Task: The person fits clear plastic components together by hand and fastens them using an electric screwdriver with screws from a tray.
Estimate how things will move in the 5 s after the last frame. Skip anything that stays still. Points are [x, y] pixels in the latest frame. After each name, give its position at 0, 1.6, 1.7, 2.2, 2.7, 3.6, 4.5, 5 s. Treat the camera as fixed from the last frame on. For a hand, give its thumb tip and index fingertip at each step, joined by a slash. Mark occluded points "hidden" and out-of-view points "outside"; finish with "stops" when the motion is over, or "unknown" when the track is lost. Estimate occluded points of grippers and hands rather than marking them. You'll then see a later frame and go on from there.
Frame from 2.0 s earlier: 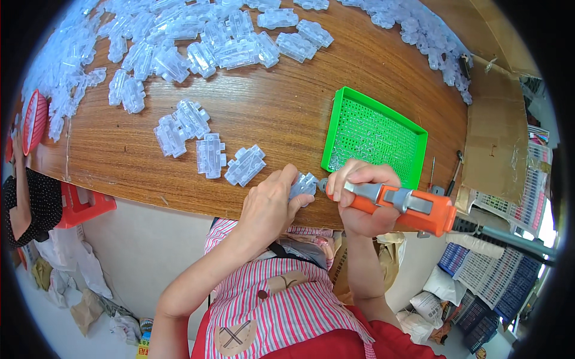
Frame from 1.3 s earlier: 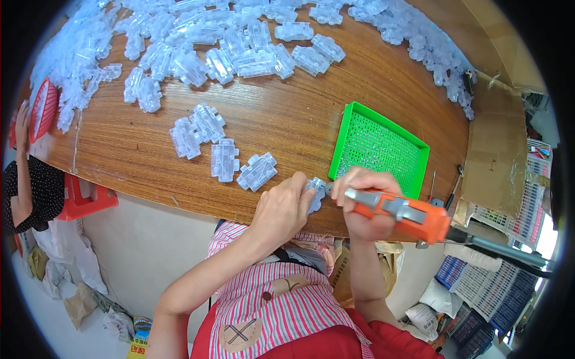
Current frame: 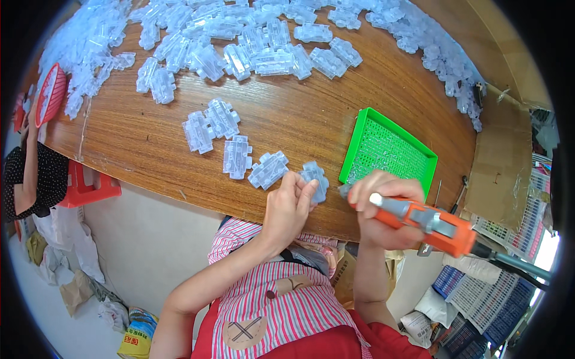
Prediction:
orange electric screwdriver: [420, 222] [422, 197] [447, 191] [468, 209] [429, 221] [406, 238] [402, 236] [398, 241]
clear plastic component: [314, 181] [313, 176] [299, 170] [288, 165] stops
clear plastic component: hidden hidden hidden [396, 210] [326, 202] [325, 203] [313, 202] [315, 204]
left hand: [314, 184]/[305, 192] [305, 185]/[311, 169] [290, 181]/[295, 160] [386, 224]/[390, 204] [315, 220]/[314, 191] [322, 218]/[321, 195] [308, 204]/[299, 212] [310, 207]/[301, 214]
right hand: [413, 243]/[385, 190] [421, 218]/[383, 167] [461, 205]/[417, 161] [493, 221]/[467, 190] [438, 238]/[405, 195] [393, 243]/[372, 209] [400, 251]/[368, 206] [380, 257]/[358, 209]

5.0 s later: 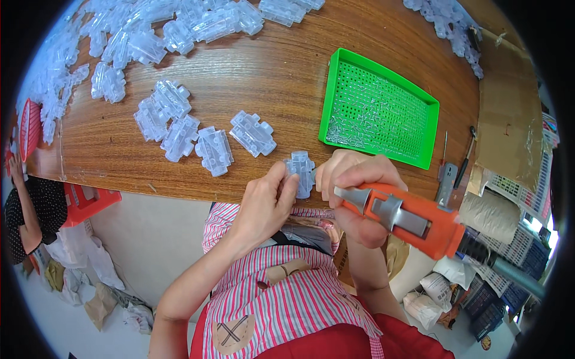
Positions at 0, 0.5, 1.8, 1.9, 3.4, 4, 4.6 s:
orange electric screwdriver: [400, 215] [428, 232] [441, 144] [439, 136] [443, 39] stops
clear plastic component: [299, 174] [300, 164] [301, 169] [302, 171] [242, 122] hidden hidden
bunch of clear plastic components: [178, 127] [178, 127] [178, 127] [178, 127] [184, 127] [209, 157] [398, 263]
left hand: [293, 178]/[284, 187] [295, 166]/[292, 182] [289, 173]/[291, 180] [286, 176]/[291, 181] [204, 153]/[197, 117] [203, 190]/[185, 127] [375, 274]/[386, 263]
right hand: [372, 243]/[339, 176] [425, 257]/[369, 191] [405, 184]/[414, 97] [398, 169]/[414, 95] [233, 148]/[255, 101] [218, 188]/[243, 117] [375, 262]/[391, 257]

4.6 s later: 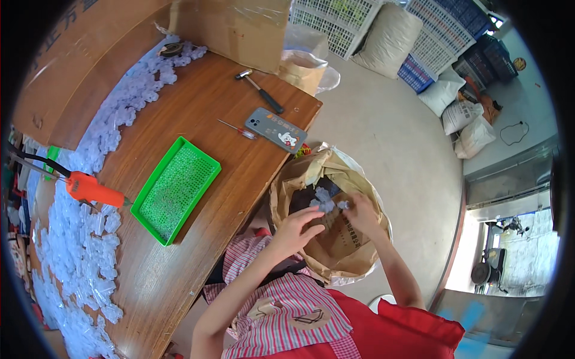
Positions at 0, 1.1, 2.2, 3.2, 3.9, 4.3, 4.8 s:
clear plastic component: hidden hidden [136, 241] [131, 249] [136, 261] stops
clear plastic component: hidden hidden [133, 286] [138, 297] stops
left hand: [320, 231]/[319, 213] [158, 334]/[145, 332] [155, 288]/[140, 280] [143, 297]/[152, 291] [108, 285]/[98, 291] [122, 292]/[108, 290] [116, 297]/[108, 292]
right hand: [343, 211]/[347, 192] [124, 277]/[112, 263] [116, 233]/[111, 208] [147, 245]/[130, 232] [109, 258]/[102, 241] [76, 215]/[72, 188] [80, 230]/[90, 206]

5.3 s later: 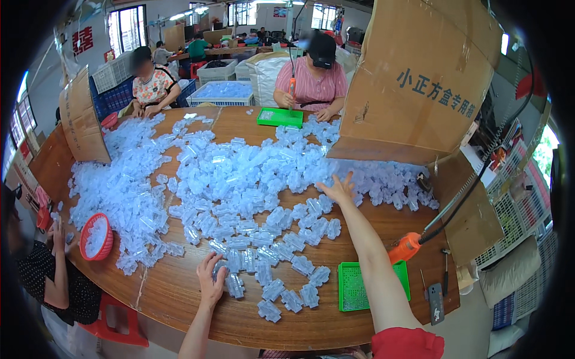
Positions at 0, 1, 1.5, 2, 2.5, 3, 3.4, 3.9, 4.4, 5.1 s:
orange electric screwdriver: [404, 249] [404, 249] [404, 249] [404, 249] [404, 249] [404, 249] [404, 249] [404, 249] [381, 214] [390, 267]
green screw tray: [370, 285] [370, 285] [370, 285] [370, 285] [354, 283] [362, 289] [360, 289] stops
clear plastic component: [309, 295] [309, 295] [309, 295] [309, 295] [309, 295] [309, 295] [309, 295] [309, 295] [318, 310] [341, 321]
left hand: [223, 269]/[219, 256] [227, 265]/[223, 255] [231, 268]/[233, 260] unknown
right hand: [315, 186]/[333, 173] [286, 210]/[302, 207] unknown

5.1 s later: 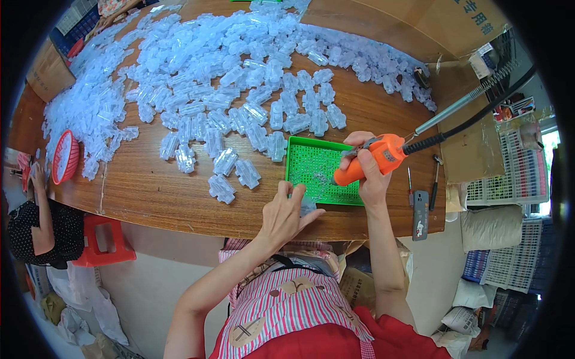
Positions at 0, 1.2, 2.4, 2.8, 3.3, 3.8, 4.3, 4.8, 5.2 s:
orange electric screwdriver: [373, 159] [342, 167] [359, 214] [348, 228] [336, 184] [323, 178] [334, 179] [394, 209] [398, 207]
clear plastic component: [306, 208] [300, 207] [298, 207] [293, 206] [264, 213] [243, 207] stops
clear plastic component: [247, 173] [247, 173] [247, 173] [247, 173] [247, 173] [247, 173] [271, 198] [290, 199] [304, 200]
left hand: [319, 213]/[299, 192] [308, 218]/[299, 201] [310, 217]/[302, 198] [308, 215]/[302, 197] [279, 227]/[264, 205] [245, 186]/[248, 159] [278, 207]/[271, 184] [284, 211]/[282, 198] [293, 213]/[294, 190]
right hand: [355, 151]/[355, 142] [354, 172]/[329, 161] [371, 243]/[324, 199] [338, 257]/[311, 208] [376, 187]/[342, 169] [356, 179]/[329, 168] [365, 185]/[332, 168] [426, 243]/[373, 191] [431, 239]/[382, 190]

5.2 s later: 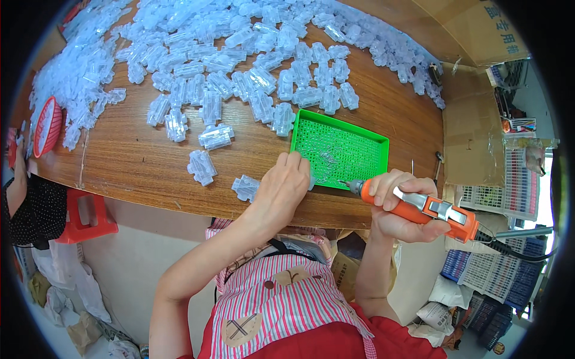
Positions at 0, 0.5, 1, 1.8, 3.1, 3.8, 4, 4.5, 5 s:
orange electric screwdriver: [420, 206] [406, 206] [393, 204] [375, 198] [368, 164] [395, 193] [386, 211] [368, 206] [405, 179]
clear plastic component: [308, 181] [306, 178] [309, 181] [305, 179] [256, 163] [256, 163] [256, 163] [256, 163] hidden
clear plastic component: [201, 167] [201, 167] [201, 167] [201, 167] [226, 185] [302, 189] [301, 189] [297, 188] [261, 177]
left hand: [293, 195]/[299, 169] [311, 191]/[308, 163] [313, 194]/[307, 148] [314, 190]/[307, 152] [214, 195]/[218, 166] [300, 205]/[301, 175] [301, 205]/[300, 176] [302, 203]/[300, 174] [269, 193]/[255, 160]
right hand: [447, 244]/[406, 185] [431, 247]/[385, 185] [408, 237]/[360, 180] [375, 232]/[337, 175] [373, 171]/[339, 151] [416, 224]/[367, 172] [404, 247]/[350, 188] [371, 242]/[330, 184] [441, 201]/[384, 158]

